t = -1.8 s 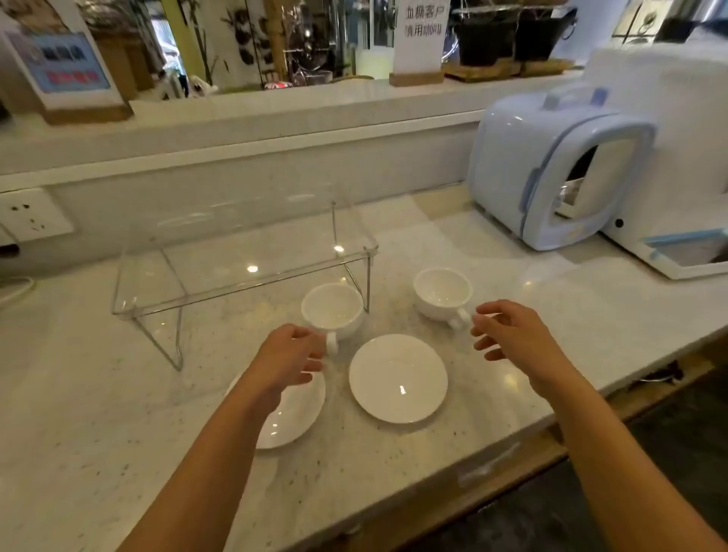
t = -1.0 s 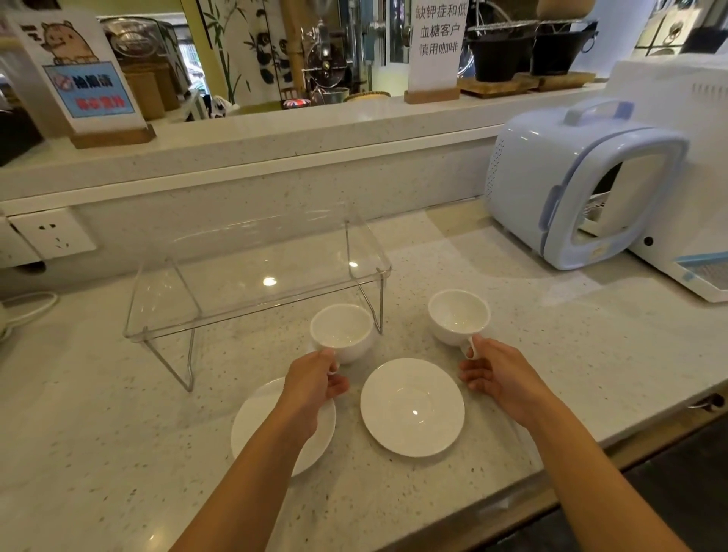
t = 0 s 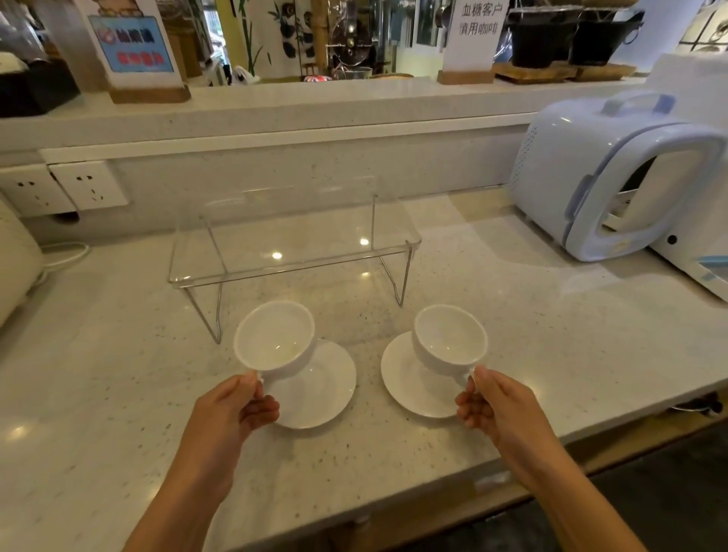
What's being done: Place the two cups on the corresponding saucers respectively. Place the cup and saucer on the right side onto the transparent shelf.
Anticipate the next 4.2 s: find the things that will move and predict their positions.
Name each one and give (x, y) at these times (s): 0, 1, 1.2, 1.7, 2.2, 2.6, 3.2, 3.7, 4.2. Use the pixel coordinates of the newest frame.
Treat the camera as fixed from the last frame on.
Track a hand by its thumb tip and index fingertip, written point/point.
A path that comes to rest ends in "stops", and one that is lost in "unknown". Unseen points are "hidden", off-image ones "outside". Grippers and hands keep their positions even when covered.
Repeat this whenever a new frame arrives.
white cup: (276, 340) (295, 365) (299, 364) stops
white cup: (449, 340) (437, 359) (436, 358) (436, 358) (437, 360) (438, 359) (437, 360) (448, 344) (394, 230)
white saucer: (430, 373) (430, 373) (430, 373) (430, 373) (430, 373) (430, 373) (435, 378) (446, 371) (390, 261)
left hand: (249, 372)/(269, 390) (270, 394)/(287, 418) (276, 392)/(290, 411) (287, 392)/(293, 407) (279, 368)/(284, 372) (418, 349)/(382, 341) (421, 354)/(406, 359) (428, 339)/(419, 352) (366, 216)/(359, 235)
right hand: (477, 368)/(457, 391) (459, 387)/(443, 406) (459, 388)/(442, 405) (458, 392)/(446, 407) (471, 386)/(459, 396) (491, 357)/(486, 360) (465, 350)/(461, 365) (484, 333)/(474, 351) (434, 212)/(426, 231)

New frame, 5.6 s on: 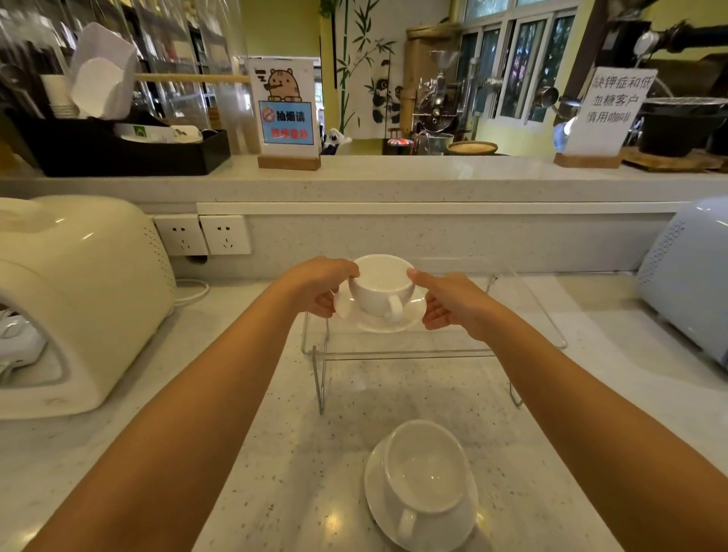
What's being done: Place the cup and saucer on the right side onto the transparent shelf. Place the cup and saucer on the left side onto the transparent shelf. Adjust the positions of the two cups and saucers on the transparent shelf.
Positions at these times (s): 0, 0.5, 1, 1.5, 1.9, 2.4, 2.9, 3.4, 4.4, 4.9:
white cup: (424, 470) (424, 470) (424, 470) (437, 487) (507, 455) (526, 318) (499, 281) (487, 284) stops
white saucer: (421, 492) (421, 492) (421, 492) (436, 515) (504, 484) (520, 348) (493, 305) (484, 304) stops
left hand: (357, 274)/(344, 287) (367, 292)/(352, 290) (382, 446)/(359, 439) (402, 479)/(402, 490) (468, 454)/(465, 464) (496, 315)/(473, 321) (478, 270)/(459, 274) (466, 270)/(451, 281) (451, 298)/(440, 293) (362, 471)/(321, 421)
right hand: (407, 267)/(413, 296) (468, 289)/(459, 295) (464, 455)/(467, 463) (473, 475)/(469, 496) (553, 434)/(541, 449) (570, 299)/(547, 320) (525, 267)/(524, 293) (513, 268)/(516, 292) (550, 242)/(544, 262) (447, 306)/(442, 317)

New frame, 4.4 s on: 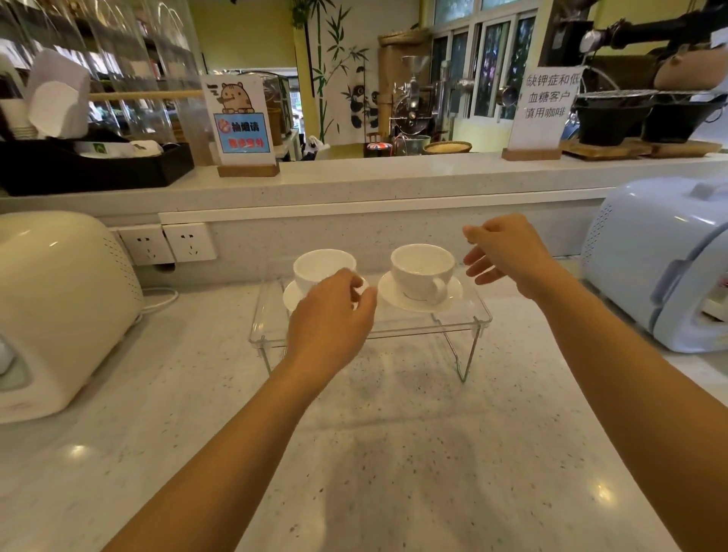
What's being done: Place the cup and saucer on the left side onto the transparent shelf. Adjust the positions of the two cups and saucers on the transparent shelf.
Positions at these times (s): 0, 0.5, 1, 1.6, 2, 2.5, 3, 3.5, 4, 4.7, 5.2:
white cup: (324, 272) (324, 272) (324, 272) (327, 276) (300, 281) stops
white saucer: (323, 295) (323, 295) (323, 295) (325, 295) (301, 301) stops
left hand: (371, 281)/(365, 278) (309, 448)/(274, 406) (303, 455)/(271, 411) (303, 453)/(271, 410) (302, 451)/(271, 410) (303, 450)/(272, 409) (302, 451)/(272, 411) stops
right hand: (464, 228)/(463, 246) (376, 291)/(374, 301) (356, 295)/(365, 304) (351, 303)/(362, 294) (332, 305)/(336, 309) (335, 302)/(343, 297) (335, 306)/(341, 301) (358, 289)/(357, 294) (461, 294)/(456, 299) (443, 307)/(448, 293) (447, 300)/(455, 292)

